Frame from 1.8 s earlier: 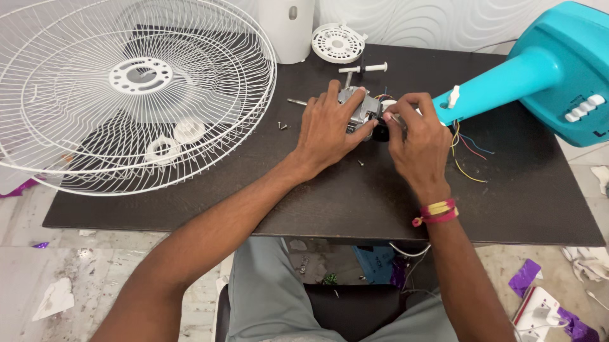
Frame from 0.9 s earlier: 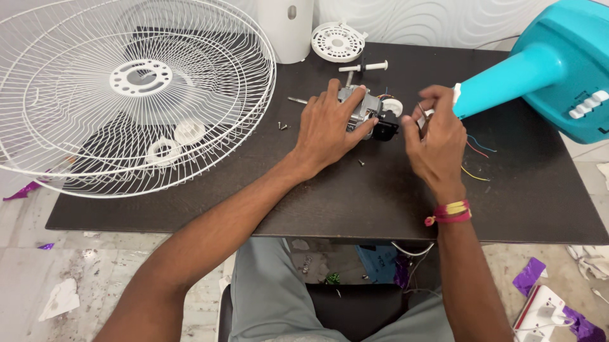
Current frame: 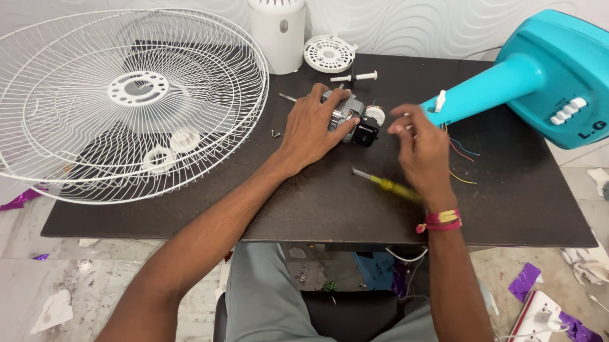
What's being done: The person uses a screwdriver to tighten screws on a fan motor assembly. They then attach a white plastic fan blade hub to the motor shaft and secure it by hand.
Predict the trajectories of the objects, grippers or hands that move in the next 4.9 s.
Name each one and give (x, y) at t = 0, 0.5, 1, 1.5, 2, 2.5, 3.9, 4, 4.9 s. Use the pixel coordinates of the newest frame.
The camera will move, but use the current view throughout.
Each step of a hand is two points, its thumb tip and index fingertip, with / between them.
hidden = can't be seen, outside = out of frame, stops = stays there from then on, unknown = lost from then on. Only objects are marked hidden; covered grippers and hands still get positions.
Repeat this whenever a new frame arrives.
yellow-handled screwdriver: (388, 185) (395, 256) (399, 221) (413, 178) (403, 118) (403, 124) stops
left hand: (355, 122)/(346, 94) (354, 121)/(344, 92) (355, 121)/(346, 92) (353, 120)/(344, 92) (353, 120)/(342, 92) (355, 138)/(344, 91) stops
right hand: (398, 123)/(399, 112) (363, 200)/(374, 169) (412, 156)/(411, 155) (412, 183)/(412, 171) (407, 122)/(408, 111) (408, 126)/(411, 117) (408, 126)/(412, 119) (406, 129)/(409, 121) (400, 134)/(416, 120)

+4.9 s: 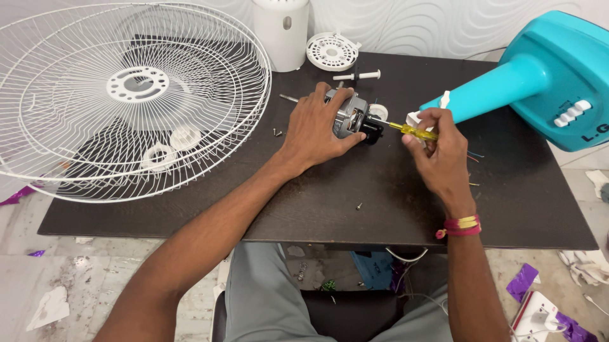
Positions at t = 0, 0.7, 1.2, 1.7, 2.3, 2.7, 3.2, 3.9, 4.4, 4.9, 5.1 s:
right hand: (406, 136)/(422, 122) (413, 133)/(420, 128) (408, 135)/(414, 131) (411, 126)/(408, 125) (409, 136)/(418, 126) (412, 129)/(412, 126) (411, 130)/(416, 131) (411, 135)/(414, 126) (401, 140)/(412, 134) (403, 138)/(407, 130) (403, 137)/(406, 129)

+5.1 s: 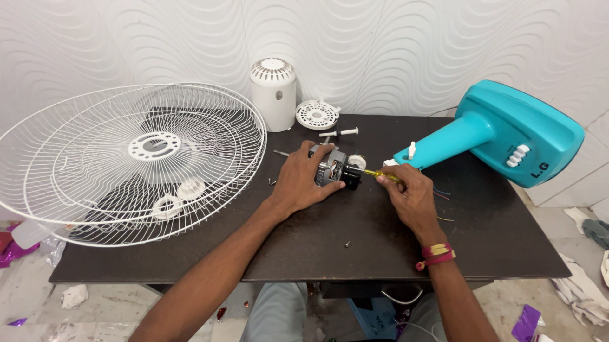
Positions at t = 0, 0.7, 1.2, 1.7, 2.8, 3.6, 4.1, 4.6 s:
yellow-handled screwdriver: (379, 174) (378, 174) (380, 173) (373, 181) (371, 179) (369, 183) (370, 188) (362, 183)
right hand: (379, 177)/(382, 171) (378, 175)/(378, 167) (379, 175)/(389, 170) (371, 181)/(377, 180) (366, 181)/(383, 179) (363, 184)/(370, 184) (369, 177)/(365, 192) (362, 188)/(368, 182)

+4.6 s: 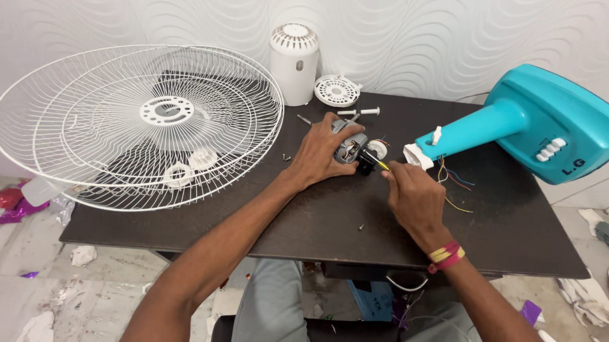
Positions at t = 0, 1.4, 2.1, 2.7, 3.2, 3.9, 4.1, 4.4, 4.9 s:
yellow-handled screwdriver: (384, 166) (385, 177) (383, 168) (381, 168) (384, 175) (395, 167) stops
right hand: (385, 171)/(392, 165) (384, 167)/(381, 187) (386, 174)/(388, 167) (385, 163)/(386, 181) (386, 164)/(384, 178) (389, 171)/(392, 158) stops

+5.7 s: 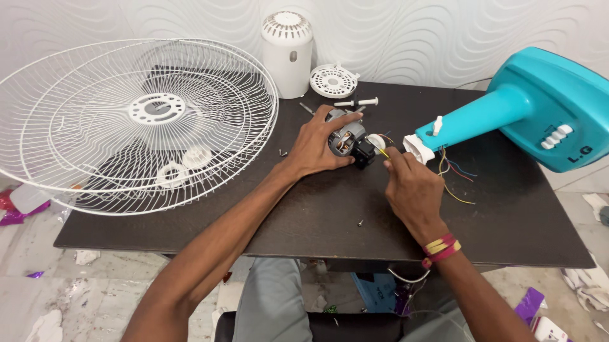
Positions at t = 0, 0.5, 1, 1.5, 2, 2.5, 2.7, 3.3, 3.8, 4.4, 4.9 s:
yellow-handled screwdriver: (386, 155) (388, 152) (379, 161) (381, 163) (373, 158) (376, 169) (374, 165) (370, 167) (382, 159) (398, 191) (390, 185)
left hand: (351, 163)/(360, 113) (350, 159)/(357, 112) (349, 161)/(356, 113) (349, 161)/(357, 113) (347, 162)/(357, 113) (347, 162)/(361, 117) (349, 162)/(360, 116) (348, 162)/(359, 117) (349, 161)/(355, 112) (347, 167)/(349, 105) (349, 160)/(347, 111)
right hand: (388, 162)/(389, 152) (384, 150)/(384, 146) (381, 162)/(383, 151) (378, 163)/(385, 155) (380, 159)/(379, 169) (379, 168)/(381, 174) (380, 166)/(386, 172) (381, 154)/(375, 177) (383, 160)/(393, 157) (385, 195)/(395, 185) (391, 180)/(396, 174)

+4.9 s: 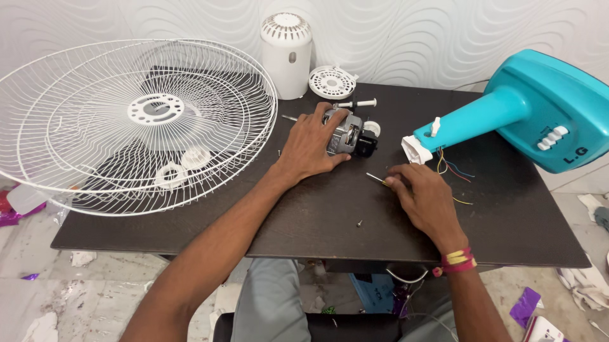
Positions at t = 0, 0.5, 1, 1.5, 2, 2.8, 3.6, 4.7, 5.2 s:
white plastic pin with black cover: (355, 104) (355, 104) (356, 103) (394, 113) (376, 143) (372, 142) (378, 155) (364, 157) (364, 156)
left hand: (347, 160)/(345, 111) (355, 146)/(338, 105) (355, 145)/(336, 107) (357, 142)/(345, 104) (361, 145)/(361, 127) (354, 144)/(352, 135) (361, 161)/(361, 145) (356, 157)/(353, 115) (357, 158)/(352, 115)
right hand: (389, 180)/(394, 174) (390, 101)/(391, 91) (363, 110)/(365, 101) (402, 120)/(406, 113) (376, 149)/(379, 140) (394, 138)/(374, 138) (370, 156)/(384, 130) (372, 151)/(376, 141) (372, 149)/(380, 143)

